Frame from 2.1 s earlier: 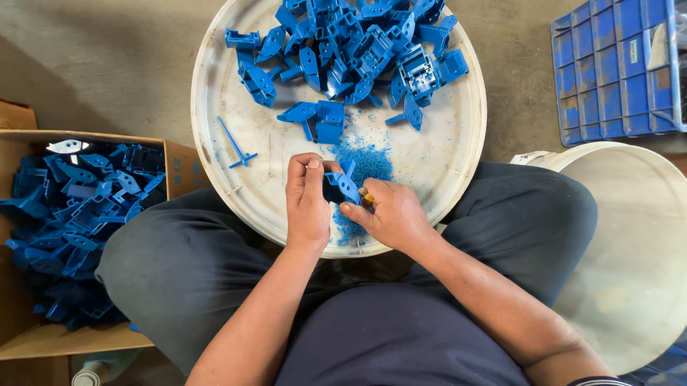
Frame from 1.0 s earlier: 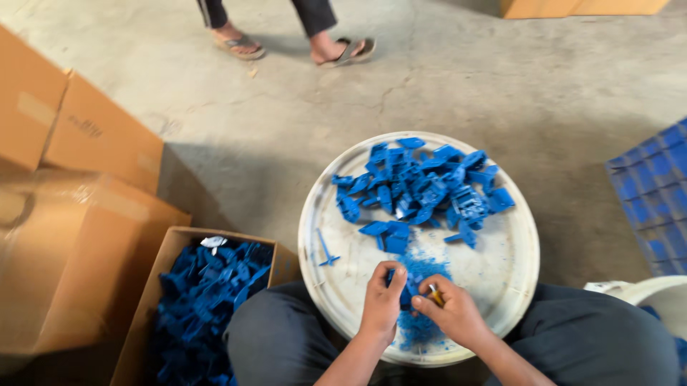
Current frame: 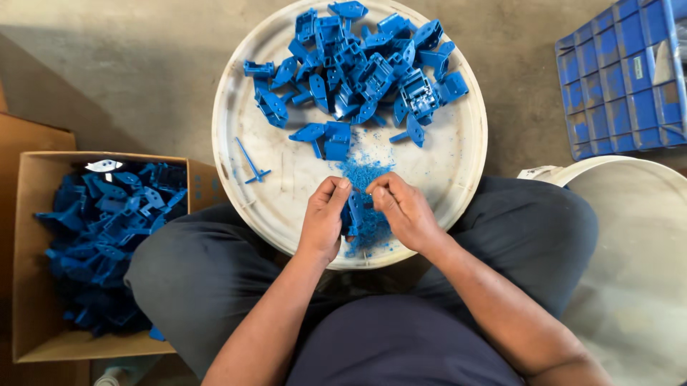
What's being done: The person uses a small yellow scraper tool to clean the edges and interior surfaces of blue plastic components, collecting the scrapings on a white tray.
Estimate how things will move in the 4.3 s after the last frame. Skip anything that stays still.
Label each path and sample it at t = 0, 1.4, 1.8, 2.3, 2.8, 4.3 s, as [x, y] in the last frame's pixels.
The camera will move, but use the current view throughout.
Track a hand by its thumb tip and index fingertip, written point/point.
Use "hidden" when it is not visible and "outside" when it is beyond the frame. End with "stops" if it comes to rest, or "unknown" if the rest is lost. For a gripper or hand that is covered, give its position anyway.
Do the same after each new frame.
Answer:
blue plastic component: [350, 212] [344, 207] [344, 198] [346, 200] [346, 200] [347, 208]
small yellow scraper tool: [370, 192] [360, 225] [369, 206] [367, 209] [366, 209] [383, 206]
left hand: [344, 181]/[350, 191] [333, 172]/[337, 187] [328, 172]/[332, 186] [330, 173]/[334, 188] [329, 173]/[334, 189] [341, 175]/[338, 194]
right hand: [374, 192]/[372, 192] [361, 219]/[368, 220] [345, 226]/[362, 205] [344, 225]/[363, 209] [343, 225]/[362, 207] [344, 238]/[364, 221]

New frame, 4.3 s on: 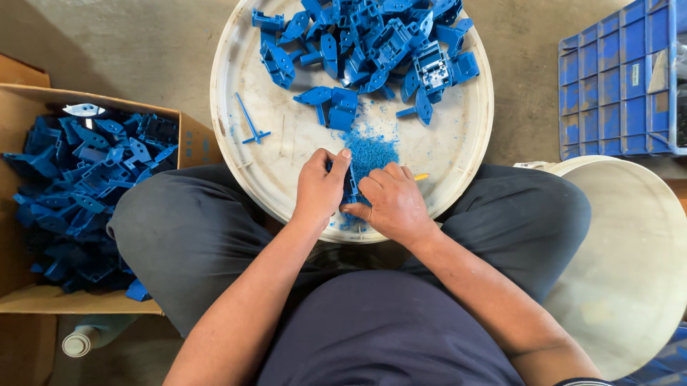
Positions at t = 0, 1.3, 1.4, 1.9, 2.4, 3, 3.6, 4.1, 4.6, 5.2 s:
blue plastic component: [350, 184] [353, 178] [353, 177] [351, 187] [352, 200] [352, 202] [352, 198] stops
small yellow scraper tool: [389, 184] [371, 195] [375, 189] [379, 188] [370, 193] [370, 196] [372, 195] [364, 195] [367, 199] [366, 201]
left hand: [348, 150]/[342, 169] [344, 145]/[345, 163] [350, 150]/[346, 159] [343, 167]/[348, 165] [353, 172]/[351, 171] [354, 172]/[352, 171] [353, 169]/[351, 167] stops
right hand: [346, 214]/[368, 198] [347, 207]/[370, 198] [354, 197]/[369, 189] [359, 196]/[365, 181] [344, 229]/[369, 196] [343, 224]/[372, 200] [345, 219]/[371, 200] [342, 217]/[372, 203] stops

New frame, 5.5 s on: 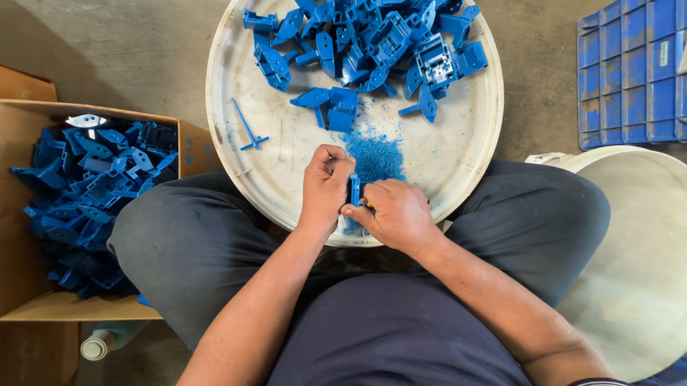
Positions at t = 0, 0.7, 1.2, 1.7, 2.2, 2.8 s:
small yellow scraper tool: [367, 202] [387, 180] [386, 175] [384, 178] stops
left hand: [351, 161]/[346, 160] [342, 157]/[354, 164] [344, 155]/[355, 167] stops
right hand: [342, 213]/[374, 209] [368, 181]/[383, 192] [355, 201]/[382, 178] [353, 206]/[381, 182] [350, 210]/[380, 181] [347, 217]/[382, 181]

